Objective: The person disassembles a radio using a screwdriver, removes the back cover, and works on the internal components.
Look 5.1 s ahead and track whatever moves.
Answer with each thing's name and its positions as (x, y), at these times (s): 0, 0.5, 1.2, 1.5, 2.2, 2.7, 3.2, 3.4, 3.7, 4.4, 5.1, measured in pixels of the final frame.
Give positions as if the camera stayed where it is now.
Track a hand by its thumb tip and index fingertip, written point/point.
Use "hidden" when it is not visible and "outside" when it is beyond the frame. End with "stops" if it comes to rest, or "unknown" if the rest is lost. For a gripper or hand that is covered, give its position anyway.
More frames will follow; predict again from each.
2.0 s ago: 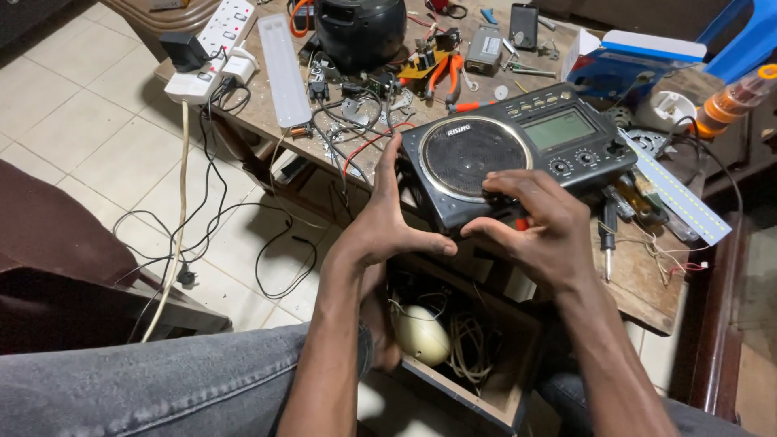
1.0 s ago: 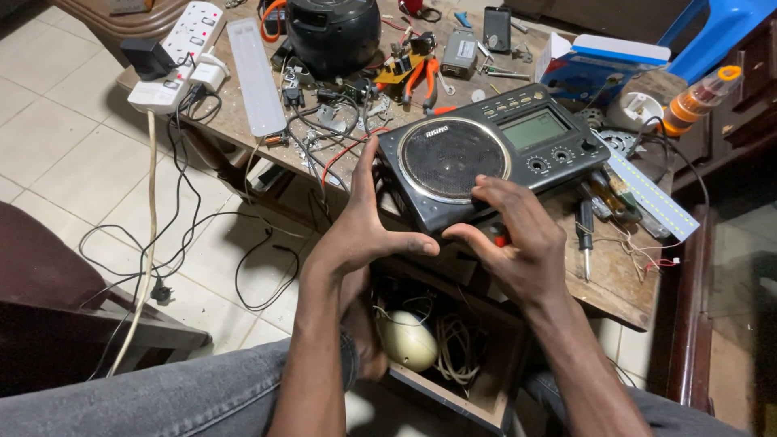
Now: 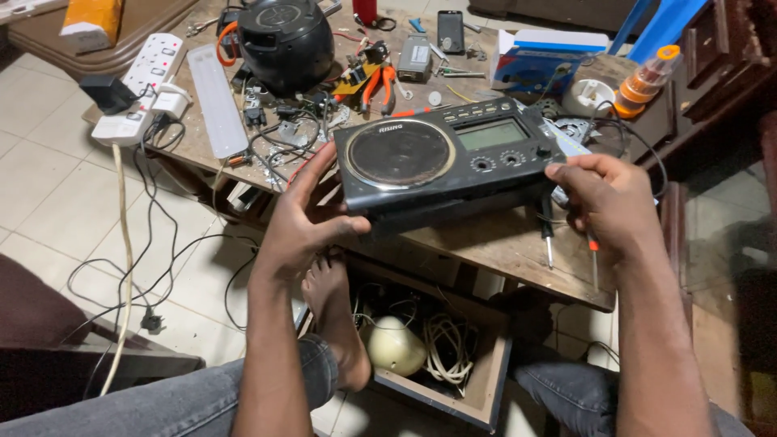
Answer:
black portable radio: (447, 164) (429, 160) (410, 155) (422, 153) (461, 131) (431, 160) (465, 226) (474, 226) (481, 221) (477, 228) (477, 226)
orange and grey screwdriver: (594, 243) (547, 267) (501, 240) (579, 254) (582, 252) (632, 221) (441, 143) (404, 152) (400, 160) (393, 160) (378, 183)
left hand: (367, 221)/(334, 146) (335, 166)/(337, 117) (497, 219)/(508, 159) (484, 251)/(457, 153) (448, 186)/(435, 120) (322, 160)/(317, 158) (370, 271)/(342, 267) (406, 285)/(410, 248) (413, 290)/(414, 246) (406, 289)/(416, 245) (403, 291)/(417, 240)
right hand: (550, 170)/(558, 173) (489, 211)/(502, 238) (472, 256)/(475, 268) (545, 171)/(532, 209) (536, 176)/(523, 194) (668, 118)/(652, 186) (467, 132)/(456, 95) (404, 154)/(398, 125) (404, 134)/(406, 122) (399, 148)/(398, 130) (383, 180)/(384, 162)

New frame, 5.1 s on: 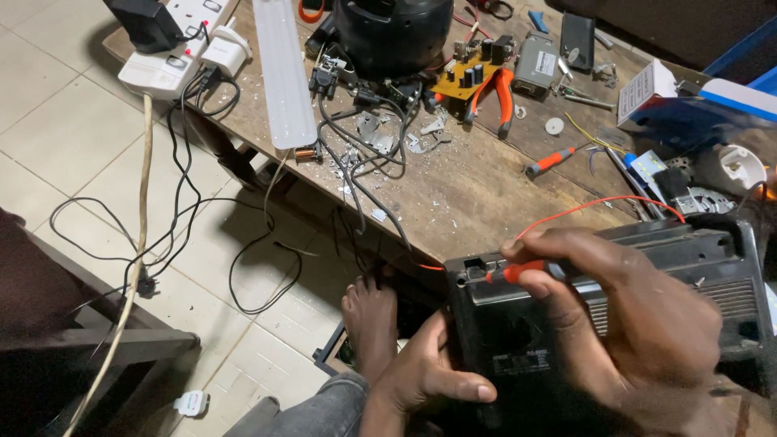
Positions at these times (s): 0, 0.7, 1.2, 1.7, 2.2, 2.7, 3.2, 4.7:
black portable radio: (595, 322) (605, 313) (601, 280) (633, 258) stops
orange and grey screwdriver: (522, 272) (482, 293) (524, 179) (511, 130) (514, 122) (532, 119) (521, 123) (514, 124)
left hand: (488, 389)/(490, 299) (499, 388)/(500, 302) (498, 300)/(475, 274) (494, 180)/(497, 145) (504, 149)/(490, 172) (510, 167)/(515, 135) (497, 167)/(508, 149) (517, 155)/(516, 136)
right hand: (536, 274)/(534, 240) (453, 291)/(495, 290) (506, 186)/(516, 176) (514, 152)/(511, 131) (504, 138)/(522, 130) (512, 129)/(522, 114) (488, 138)/(514, 126) (513, 139)/(499, 117)

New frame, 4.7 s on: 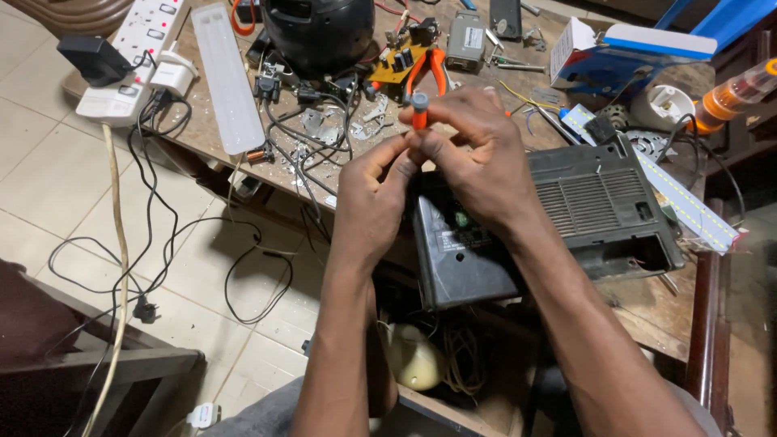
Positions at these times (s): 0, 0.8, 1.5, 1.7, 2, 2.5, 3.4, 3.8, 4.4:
orange and grey screwdriver: (419, 118) (407, 127) (438, 88) (447, 96) (449, 101) (439, 124) (503, 78) (472, 119) (482, 112)
orange and grey screwdriver: (455, 145) (455, 145) (455, 145) (455, 145) (455, 145) (455, 145) (455, 145) (455, 145) (508, 37)
left hand: (423, 146)/(430, 128) (429, 168)/(424, 160) (426, 156)/(429, 147) (435, 157)/(426, 149) (443, 175)/(433, 150) (438, 169)/(430, 148) (431, 167)/(420, 146) (422, 168)/(414, 149) (419, 165)/(412, 143)
right hand: (419, 132)/(406, 114) (405, 133)/(402, 119) (441, 77)/(444, 65) (443, 84)/(454, 73) (449, 85)/(455, 74) (423, 121)/(458, 122) (481, 88)/(499, 80) (487, 145)/(472, 133) (530, 47)/(549, 9)

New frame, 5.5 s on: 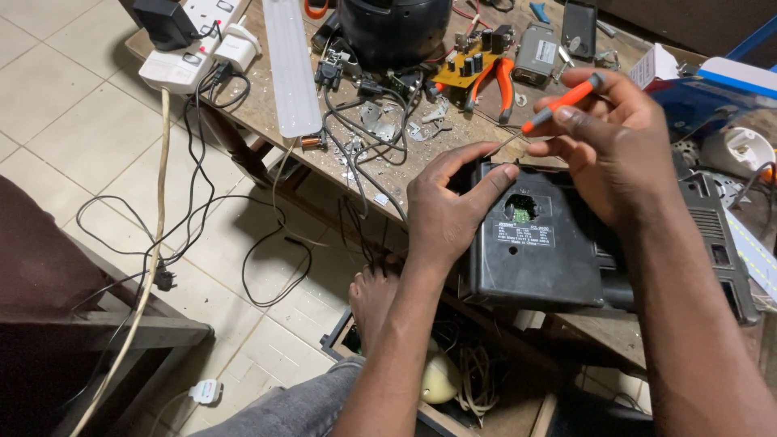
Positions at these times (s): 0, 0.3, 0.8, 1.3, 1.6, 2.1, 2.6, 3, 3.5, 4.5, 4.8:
black portable radio: (601, 243) (592, 240) (566, 229) (577, 223) (577, 223) (582, 233) (595, 232) stops
orange and grey screwdriver: (561, 103) outside outside (683, 123) (653, 140) (622, 68) (535, 90) (540, 93) (539, 89) (546, 96) (557, 94)
left hand: (512, 169)/(499, 148) (509, 162)/(491, 137) (502, 149)/(477, 129) (442, 89)/(424, 85) (462, 72)/(456, 76) (489, 134)/(479, 121) (488, 101)/(491, 71) (511, 94)/(520, 80) (476, 135)/(491, 119) (497, 141)/(506, 126) (501, 142)/(504, 130)
right hand: (559, 115)/(565, 80) outside outside (629, 138)/(629, 115) (585, 119)/(595, 79) (540, 83)/(534, 108) (494, 117)/(510, 125) (514, 120)/(515, 129) (498, 111)/(513, 130) (503, 123)/(517, 122) (504, 96)/(520, 105)

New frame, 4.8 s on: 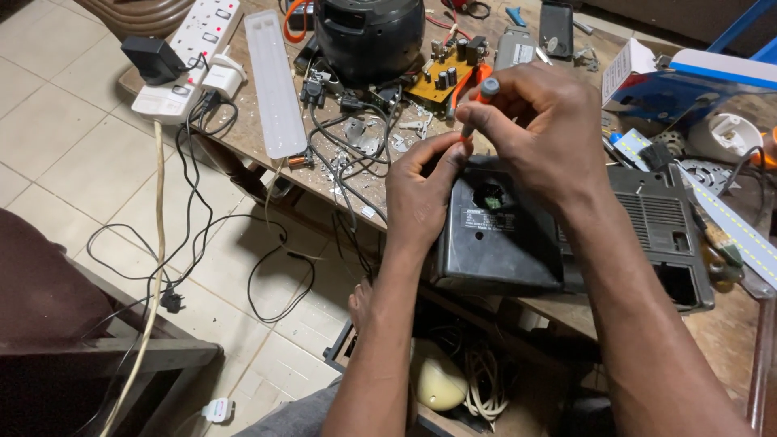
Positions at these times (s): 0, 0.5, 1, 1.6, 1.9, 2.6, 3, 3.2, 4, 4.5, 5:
left hand: (463, 148)/(467, 136) (460, 147)/(466, 134) (463, 145)/(468, 132) (462, 144)/(467, 132) (464, 144)/(469, 133) (466, 147)/(467, 135) (467, 144)/(464, 115) (463, 142)/(465, 124) (467, 143)/(469, 137) stops
right hand: (457, 106)/(474, 113) (465, 108)/(471, 100) (462, 108)/(466, 100) (469, 110)/(467, 101) (463, 108)/(474, 99) (455, 102)/(466, 88) (492, 108)/(453, 68) (456, 109)/(452, 85) (467, 99)/(461, 74) (468, 100)/(482, 85) (470, 96)/(472, 80)

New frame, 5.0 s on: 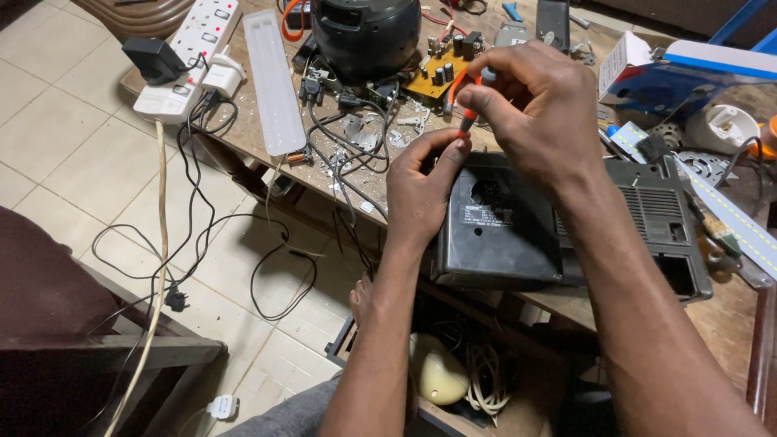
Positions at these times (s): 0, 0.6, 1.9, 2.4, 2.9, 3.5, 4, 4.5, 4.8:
black portable radio: (568, 225) (570, 226) (569, 224) (577, 237) (548, 279) (572, 294) (570, 300) (560, 298) (555, 300)
orange and grey screwdriver: hidden hidden (523, 134) (528, 115) (507, 185) (501, 236) (469, 251) (435, 272) (425, 293)
orange and grey screwdriver: (476, 101) (471, 102) (540, 146) (543, 152) stops
left hand: (465, 143)/(466, 133) (466, 142)/(468, 134) (470, 144)/(470, 133) (481, 192)/(459, 156) (477, 284)/(448, 272) (471, 324)/(449, 281) (474, 332)/(447, 277) (464, 336)/(442, 279) (455, 333)/(440, 282)
right hand: (466, 90)/(468, 74) (455, 104)/(461, 93) (558, 134)/(546, 136) (559, 106)/(536, 111) (491, 167)/(496, 174) (490, 240)/(490, 237) (451, 260)/(456, 254) (421, 286)/(423, 273) (409, 304)/(415, 290)

